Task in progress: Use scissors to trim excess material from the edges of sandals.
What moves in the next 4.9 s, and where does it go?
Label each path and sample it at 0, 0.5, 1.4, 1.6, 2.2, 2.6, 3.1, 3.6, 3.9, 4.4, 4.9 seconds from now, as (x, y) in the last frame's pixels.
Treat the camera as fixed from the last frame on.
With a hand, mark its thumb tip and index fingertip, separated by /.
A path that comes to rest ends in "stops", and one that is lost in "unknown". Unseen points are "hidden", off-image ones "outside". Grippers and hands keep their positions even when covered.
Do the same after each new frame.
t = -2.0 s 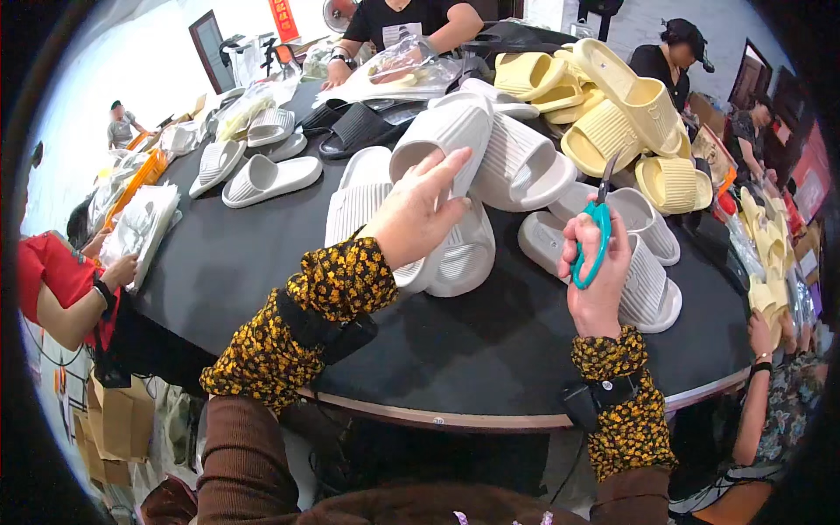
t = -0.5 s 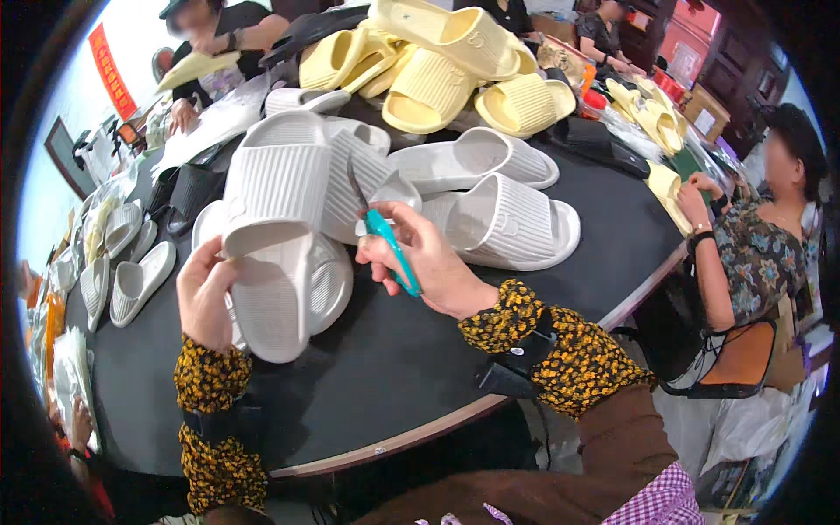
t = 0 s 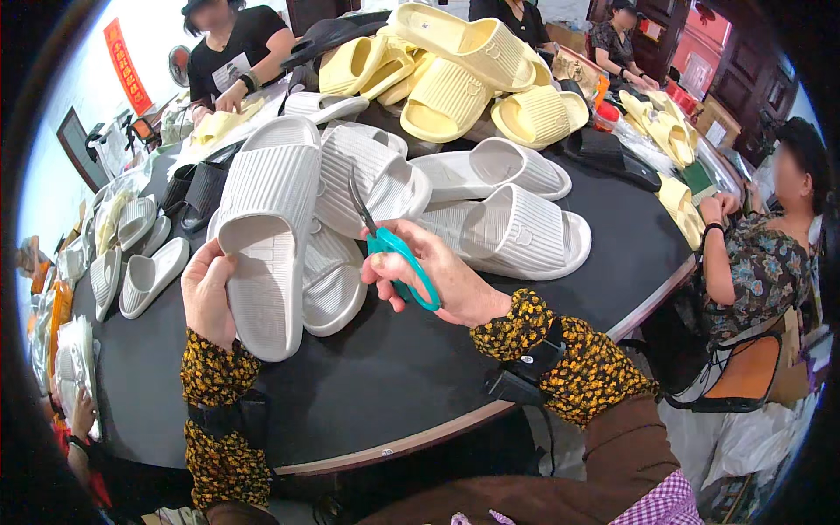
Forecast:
teal-handled scissors: (387, 247) (388, 246) (404, 233) (408, 229) (439, 191) (438, 198) (438, 202) (443, 194) (449, 196) (451, 202) (507, 179)
light grey ribbed sandal: (266, 234) (280, 236) (227, 226) (228, 224) (314, 244) (336, 283) (343, 277) (339, 280) (347, 285) (346, 291) (356, 173)
thin clear plastic tie: hidden hidden hidden hidden (407, 340) (407, 340) (407, 340) (266, 441) (211, 472) (220, 496) hidden
left hand: (230, 258)/(237, 238) (237, 263)/(246, 237) (206, 254)/(214, 233) (209, 252)/(220, 229) (251, 269)/(263, 244) (267, 286)/(268, 263) (343, 327)/(335, 304) (197, 358)/(197, 356) (149, 444)/(150, 443) (199, 490)/(189, 482) (189, 345)/(185, 320)
right hand: (377, 259)/(365, 241) (380, 252)/(363, 247) (389, 240)/(379, 230) (393, 236)/(384, 223) (424, 185)/(417, 174) (410, 206)/(416, 179) (410, 211)/(418, 185) (424, 192)/(419, 175) (428, 193)/(421, 178) (430, 207)/(429, 185) (487, 166)/(489, 155)

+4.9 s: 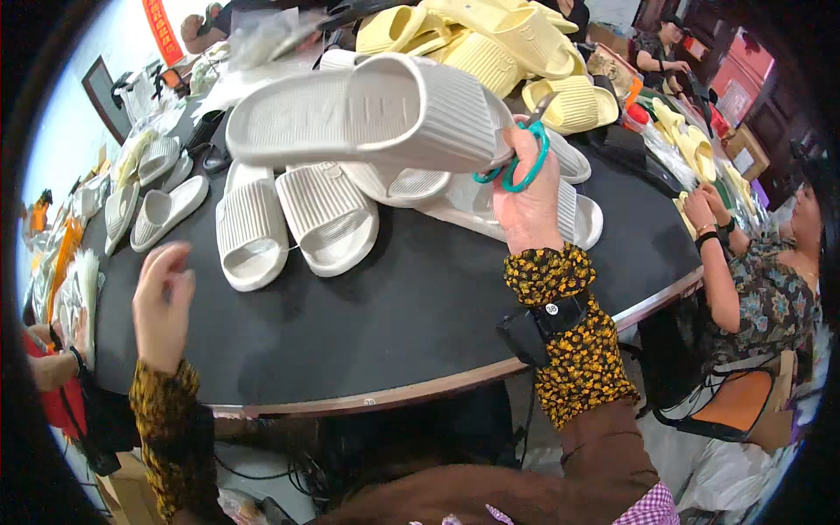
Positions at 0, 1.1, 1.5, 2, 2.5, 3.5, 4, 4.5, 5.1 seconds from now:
teal-handled scissors: (525, 144) (492, 159) (464, 171) (447, 169) (439, 166) (392, 223) (392, 221) (393, 217) (398, 204)
light grey ribbed sandal: (374, 118) (367, 126) (362, 148) (341, 177) (268, 135) (251, 129) (261, 124) (268, 128) (305, 132)
light grey ribbed sandal: (396, 181) (324, 224) (333, 237) (365, 277) (331, 202) (309, 198) (312, 203) (317, 209) (324, 229)
left hand: (180, 277)/(179, 251) (321, 221)/(316, 204) (321, 227)/(310, 202) (339, 249)/(343, 191) (293, 182)/(293, 143) (275, 189)/(254, 142) (280, 196)/(258, 144) (285, 203)/(264, 145) (305, 220)/(299, 159)
right hand: (507, 128)/(510, 119) (478, 144)/(486, 134) (447, 157)/(453, 149) (428, 164)/(434, 146) (417, 173)/(431, 144) (391, 236)/(397, 200) (390, 232)/(397, 200) (390, 232)/(397, 198) (395, 220)/(402, 179)

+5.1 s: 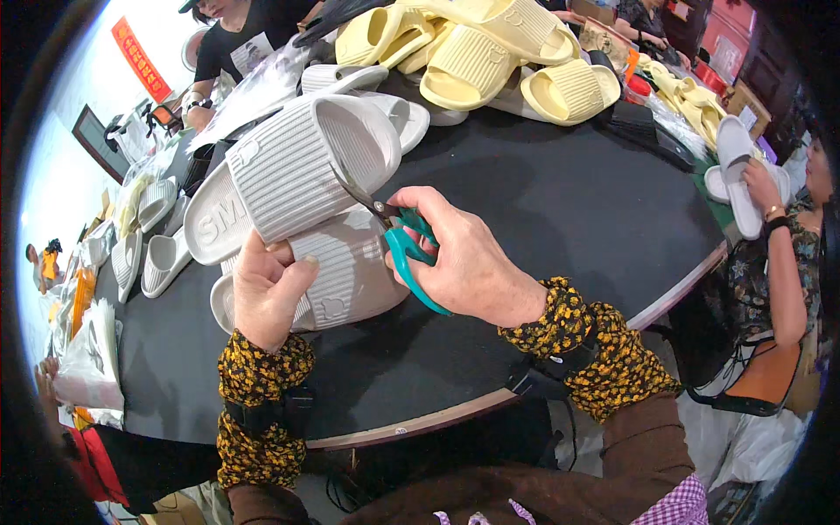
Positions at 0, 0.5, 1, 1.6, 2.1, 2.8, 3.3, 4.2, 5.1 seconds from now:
teal-handled scissors: (399, 236) (405, 229) (408, 228) (416, 216) (420, 212) (428, 195) (407, 233) (476, 159) (596, 161)
light grey ribbed sandal: (291, 173) (304, 176) (302, 175) (303, 177) (303, 175) (284, 174) (251, 173) (301, 188) (380, 290)
light grey ribbed sandal: (328, 269) (330, 278) (330, 277) (335, 280) (335, 282) (336, 266) (317, 247) (363, 285) (287, 313)
left hand: (308, 265)/(291, 202) (314, 272)/(303, 206) (318, 274)/(309, 209) (323, 273)/(318, 215) (322, 277)/(316, 218) (304, 257)/(285, 199) (272, 240)/(249, 187) (338, 274)/(339, 208) (346, 372)/(350, 360)
right hand: (399, 253)/(399, 208) (397, 245)/(405, 200) (399, 244)/(407, 199) (410, 230)/(421, 183) (413, 221)/(422, 181) (411, 211)/(423, 175) (407, 244)/(410, 207) (444, 157)/(459, 128) (573, 167)/(569, 132)

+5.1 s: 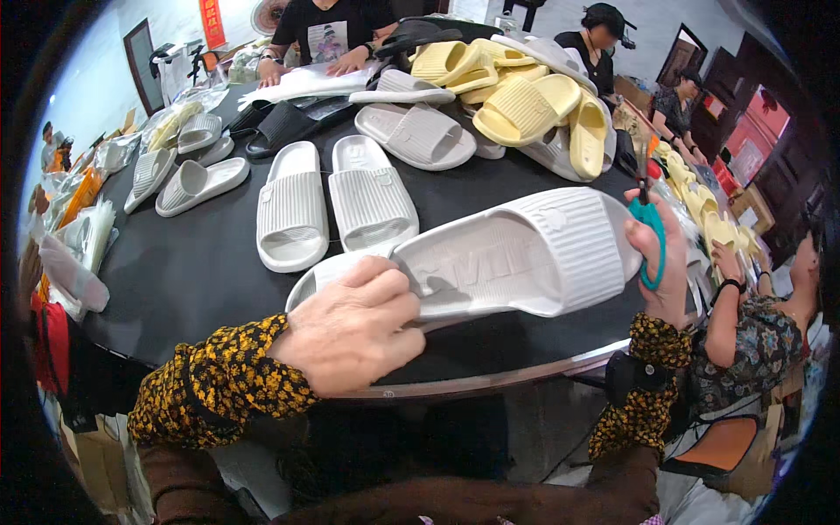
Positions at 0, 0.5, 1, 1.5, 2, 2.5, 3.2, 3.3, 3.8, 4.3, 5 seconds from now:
teal-handled scissors: (646, 223) (603, 232) (537, 227) (573, 236) (654, 268) (617, 301) (554, 293) (544, 289) (546, 264) (598, 255) (571, 239)
light grey ribbed sandal: (518, 256) (498, 270) (459, 274) (492, 258) (582, 238) (595, 203) stops
light grey ribbed sandal: (335, 278) (358, 304) (356, 305) (359, 267) (496, 217) (543, 187) stops
left hand: (390, 353)/(401, 340) (333, 361)/(337, 272) (328, 366)/(328, 274) (313, 309)/(311, 245) (297, 251)/(298, 222) (280, 251)/(283, 229) (284, 255)/(289, 238) (288, 253)/(293, 237) (280, 259)/(285, 245) (287, 258)/(293, 244) (268, 279)/(272, 260)
right hand: (629, 223)/(629, 197) (591, 235)/(592, 212) (526, 243)/(522, 220) (562, 246)/(554, 227) (649, 257)/(645, 243) (598, 304)/(614, 284) (556, 310)/(559, 279) (548, 306)/(551, 274) (549, 278)/(556, 253) (597, 265)/(603, 239) (572, 240)/(576, 220)

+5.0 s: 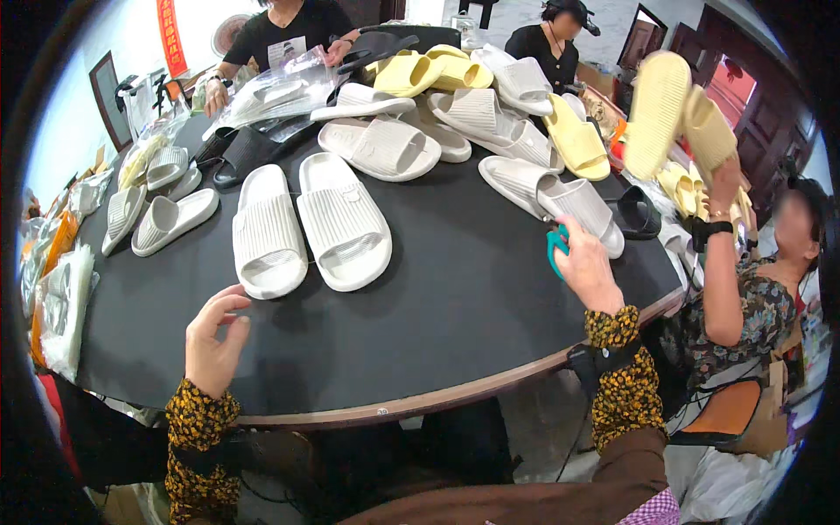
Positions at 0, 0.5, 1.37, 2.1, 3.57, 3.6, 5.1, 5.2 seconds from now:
teal-handled scissors: (556, 241) (572, 228) (405, 223) (429, 204) (404, 242) (404, 242) (416, 225) (415, 225)
off-white ribbed sandal: (268, 231) (268, 231) (282, 255) (331, 280) (338, 212) (338, 212) (350, 232) (351, 232)
off-white ribbed sandal: (343, 220) (343, 220) (343, 220) (362, 207) (288, 157) (288, 157) (320, 158) (325, 157)
left hand: (241, 323)/(243, 303) (220, 342)/(220, 323) (294, 223)/(294, 204) (331, 232)/(332, 217) (299, 210)/(283, 176) (300, 209)/(283, 176) (326, 222)/(317, 183) (326, 223)/(318, 183)
right hand: (558, 242)/(561, 221) (569, 232)/(576, 205) (387, 240)/(390, 214) (413, 212)/(422, 189) (404, 251)/(406, 225) (404, 250)/(406, 225) (413, 233)/(422, 200) (413, 233)/(421, 200)

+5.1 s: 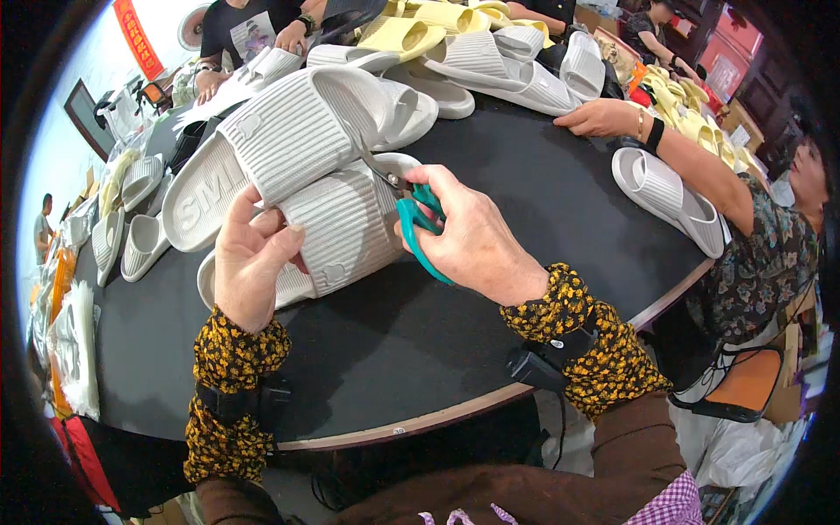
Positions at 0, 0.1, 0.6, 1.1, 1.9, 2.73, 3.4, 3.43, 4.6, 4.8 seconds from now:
teal-handled scissors: (411, 213) (409, 213) (407, 211) (408, 204) (419, 190) (426, 177) (401, 195) (402, 195) (416, 203) (415, 208)
off-white ribbed sandal: (328, 234) (330, 234) (330, 231) (330, 237) (330, 239) (347, 242) (327, 231) (327, 231) (341, 243) (339, 245)
off-white ribbed sandal: (278, 147) (284, 145) (283, 137) (293, 132) (302, 131) (306, 130) (292, 136) (293, 138) (310, 156) (310, 157)
left hand: (295, 229)/(280, 179) (295, 231)/(281, 179) (291, 231)/(277, 175) (290, 237)/(280, 180) (299, 240)/(290, 182) (291, 244)/(284, 184) (281, 241)/(270, 179) (283, 241)/(272, 178) (294, 233)/(286, 189) (300, 236)/(291, 189)
right hand: (408, 223)/(415, 179) (407, 224)/(414, 180) (406, 219)/(411, 175) (407, 213)/(411, 171) (405, 200)/(421, 149) (405, 186)/(423, 142) (389, 207)/(404, 164) (390, 208)/(404, 163) (402, 216)/(412, 172) (403, 219)/(411, 176)

